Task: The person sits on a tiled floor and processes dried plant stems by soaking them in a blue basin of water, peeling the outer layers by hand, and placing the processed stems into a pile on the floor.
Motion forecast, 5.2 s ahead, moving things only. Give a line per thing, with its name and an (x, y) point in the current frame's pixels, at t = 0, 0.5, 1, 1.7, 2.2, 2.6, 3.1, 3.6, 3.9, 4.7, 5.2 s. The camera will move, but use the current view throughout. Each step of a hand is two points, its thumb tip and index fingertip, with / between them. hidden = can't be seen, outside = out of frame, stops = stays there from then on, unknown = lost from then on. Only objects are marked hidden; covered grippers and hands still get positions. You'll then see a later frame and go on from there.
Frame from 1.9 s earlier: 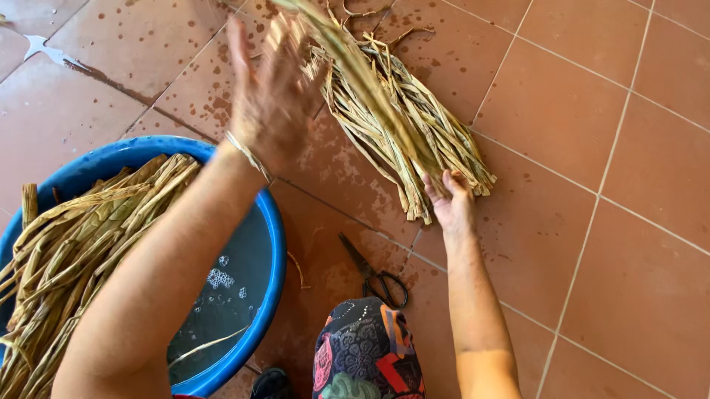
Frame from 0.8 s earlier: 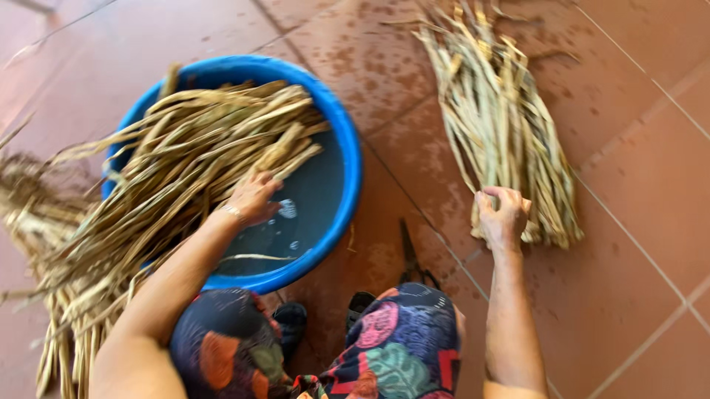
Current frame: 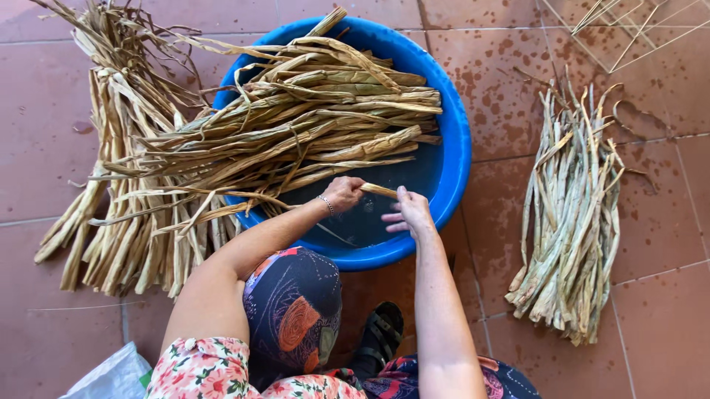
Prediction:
small bunch of tan stems: (375, 190) (376, 179) (376, 182) (415, 188) (456, 152) (459, 179) (461, 192) (456, 215) (447, 197) (362, 221) (369, 228)
thin tan dried stem: hidden hidden hidden hidden hidden hidden hidden hidden (382, 160) (382, 185) (392, 174)
left hand: (360, 192)/(364, 190) (365, 181)/(366, 174) (361, 172)/(366, 165) (411, 188)/(412, 191) (454, 160)/(448, 179) (446, 187)/(436, 204) (437, 207)/(421, 221) (391, 219)/(375, 231) (342, 213)/(338, 215) (342, 200)/(350, 203) (394, 178)/(394, 186)
right hand: (400, 188)/(396, 194) (395, 203)/(400, 182) (389, 201)/(387, 197) (422, 189)/(424, 171) (480, 127)/(460, 136) (520, 138)/(510, 142) (546, 165)/(546, 164) (590, 204)/(589, 203) (582, 153)/(559, 149) (405, 173)/(403, 174) (403, 172)/(395, 169)

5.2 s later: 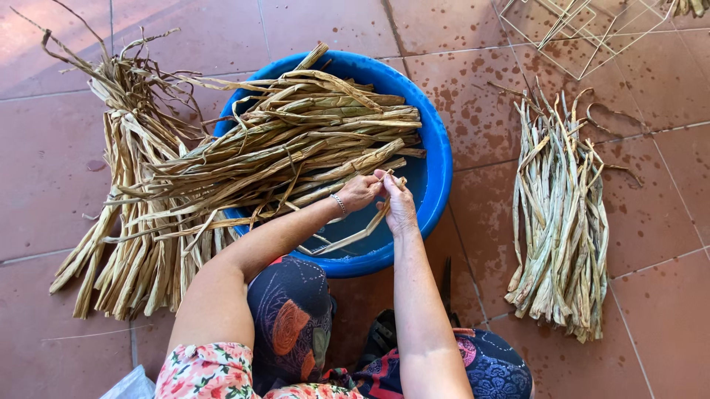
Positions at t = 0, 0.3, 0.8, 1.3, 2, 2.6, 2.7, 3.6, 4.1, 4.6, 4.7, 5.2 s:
small bunch of tan stems: (361, 234) (369, 216) (416, 201) (351, 228) (353, 218) (356, 222) (356, 221) (355, 222) (368, 207) (354, 208) stops
thin tan dried stem: (377, 181) (395, 186) hidden hidden hidden hidden hidden hidden hidden hidden hidden hidden
left hand: (380, 185)/(382, 192) (384, 192)/(382, 201) (350, 209)/(349, 212) (341, 199)/(345, 193) (337, 194)/(348, 184) (375, 180)/(373, 182) (375, 180)/(372, 185) (383, 179)/(378, 200) (356, 184)/(356, 177) (344, 164)/(354, 149) (344, 171)/(348, 162) (357, 175)/(355, 159)
right hand: (388, 177)/(380, 175) (420, 168)/(411, 169) (525, 196)/(522, 191) (387, 181)/(387, 178) (402, 175)/(399, 175) (383, 177)/(380, 165) (383, 175)/(378, 167) (389, 170)/(379, 173) (420, 171)/(419, 167) (377, 191)/(369, 192) (383, 186)/(378, 187) (376, 194)/(372, 186)

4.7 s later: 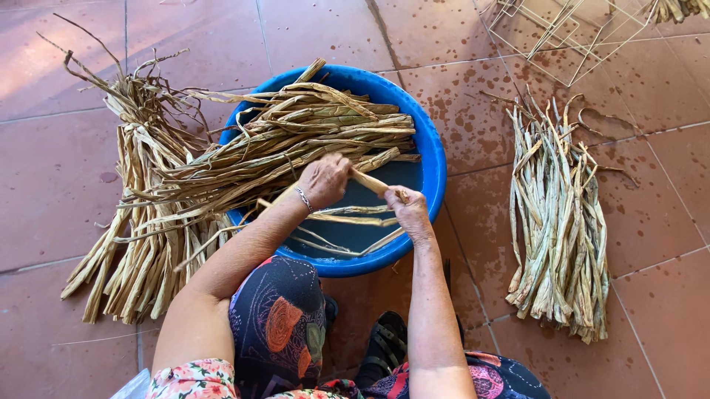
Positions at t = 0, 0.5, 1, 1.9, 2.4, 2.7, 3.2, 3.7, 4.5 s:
small bunch of tan stems: (357, 213) (360, 210) (368, 209) (368, 209) (379, 217) (384, 214) (387, 205) (372, 203) (370, 202)
left hand: (347, 177)/(351, 168) (360, 180)/(358, 165) (372, 189)/(369, 198) (368, 187)/(369, 185) (375, 199)/(373, 209) (378, 203)/(375, 215) (364, 194)/(366, 189) (355, 190)/(367, 167) (359, 194)/(357, 195)
right hand: (384, 191)/(380, 192) (378, 199)/(374, 191) (388, 190)/(390, 186) (375, 192)/(375, 186) (420, 178)/(411, 181) (432, 174)/(422, 179) (456, 169)/(462, 161) (392, 192)/(392, 188) (391, 190)/(392, 185)

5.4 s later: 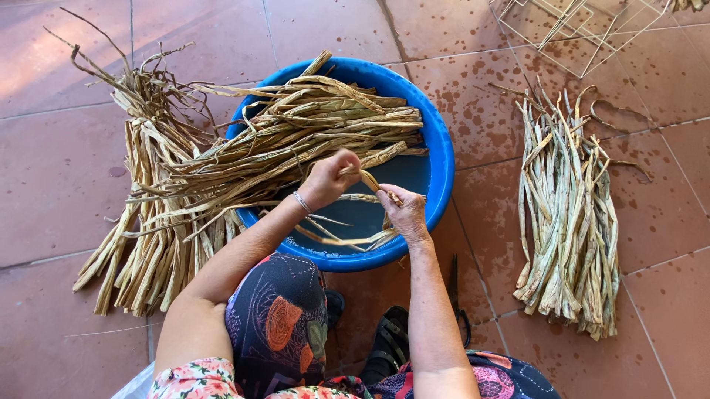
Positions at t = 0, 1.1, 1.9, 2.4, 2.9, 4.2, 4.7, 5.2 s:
small bunch of tan stems: (364, 197) (363, 197) (362, 194) (366, 196) (364, 195) (374, 201) (349, 215) (355, 223)
left hand: (359, 177)/(354, 166) (371, 188)/(369, 183) (349, 182)/(361, 164) (362, 183)/(360, 193) (360, 186)/(356, 183) (357, 186)/(362, 185) (300, 226)/(297, 219) (340, 203)/(341, 197)
right hand: (378, 192)/(379, 184) (374, 192)/(375, 186) (379, 190)/(377, 176) (379, 186)/(378, 182) (374, 187)/(375, 184) (397, 190)/(379, 196) (406, 196)/(400, 196) (402, 192)/(398, 196)

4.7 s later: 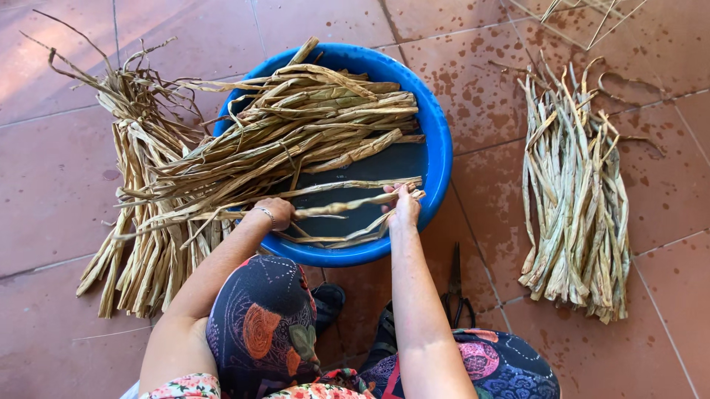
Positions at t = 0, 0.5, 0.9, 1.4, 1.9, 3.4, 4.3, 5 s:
small bunch of tan stems: (344, 206) (353, 213) (351, 216) (352, 216) (374, 191) (355, 187) (373, 193) (374, 197)
left hand: (293, 219)/(291, 212) (334, 194)/(335, 188) (355, 190)/(355, 182) (376, 182)/(371, 189) (356, 197)/(350, 202) (331, 184)/(328, 170) (361, 197)/(354, 202) (349, 205)/(344, 217)
right hand: (403, 184)/(397, 184) (399, 179)/(396, 183) (378, 171)/(377, 168) (386, 167)/(380, 169) (458, 147)/(449, 150) (403, 152)/(397, 148) (423, 149)/(415, 152) (466, 149)/(456, 150)

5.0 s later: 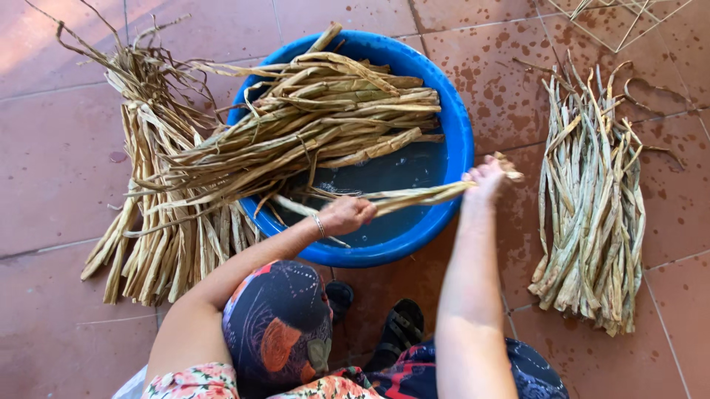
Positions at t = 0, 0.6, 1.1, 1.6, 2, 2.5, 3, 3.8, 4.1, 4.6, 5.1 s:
small bunch of tan stems: (399, 199) (429, 191) (387, 189) (373, 225) (372, 216) (380, 210) (377, 190) (368, 182) (370, 182) (370, 182) (377, 188)
wide tan dried stem: (379, 149) (379, 149) (379, 149) (379, 172) (379, 179) (388, 180) hidden hidden hidden hidden hidden
left hand: (377, 208)/(369, 220) (366, 208)/(361, 217) (327, 206)/(320, 203) (349, 203)/(356, 198) (351, 192)/(353, 181) (357, 183)/(359, 175) (352, 164)/(366, 149) (355, 173)/(355, 163) (347, 169)/(352, 166) (362, 178)/(355, 168) (365, 186)/(360, 192)
right hand: (496, 156)/(486, 156) (551, 162)/(548, 161) (458, 143)/(464, 144) (412, 178)/(409, 180) (415, 170)/(419, 172) (427, 172)/(435, 164) (392, 187)/(398, 162) (376, 197)/(382, 177) (383, 193)/(387, 187) (381, 192)/(384, 185) (388, 192)/(391, 186)

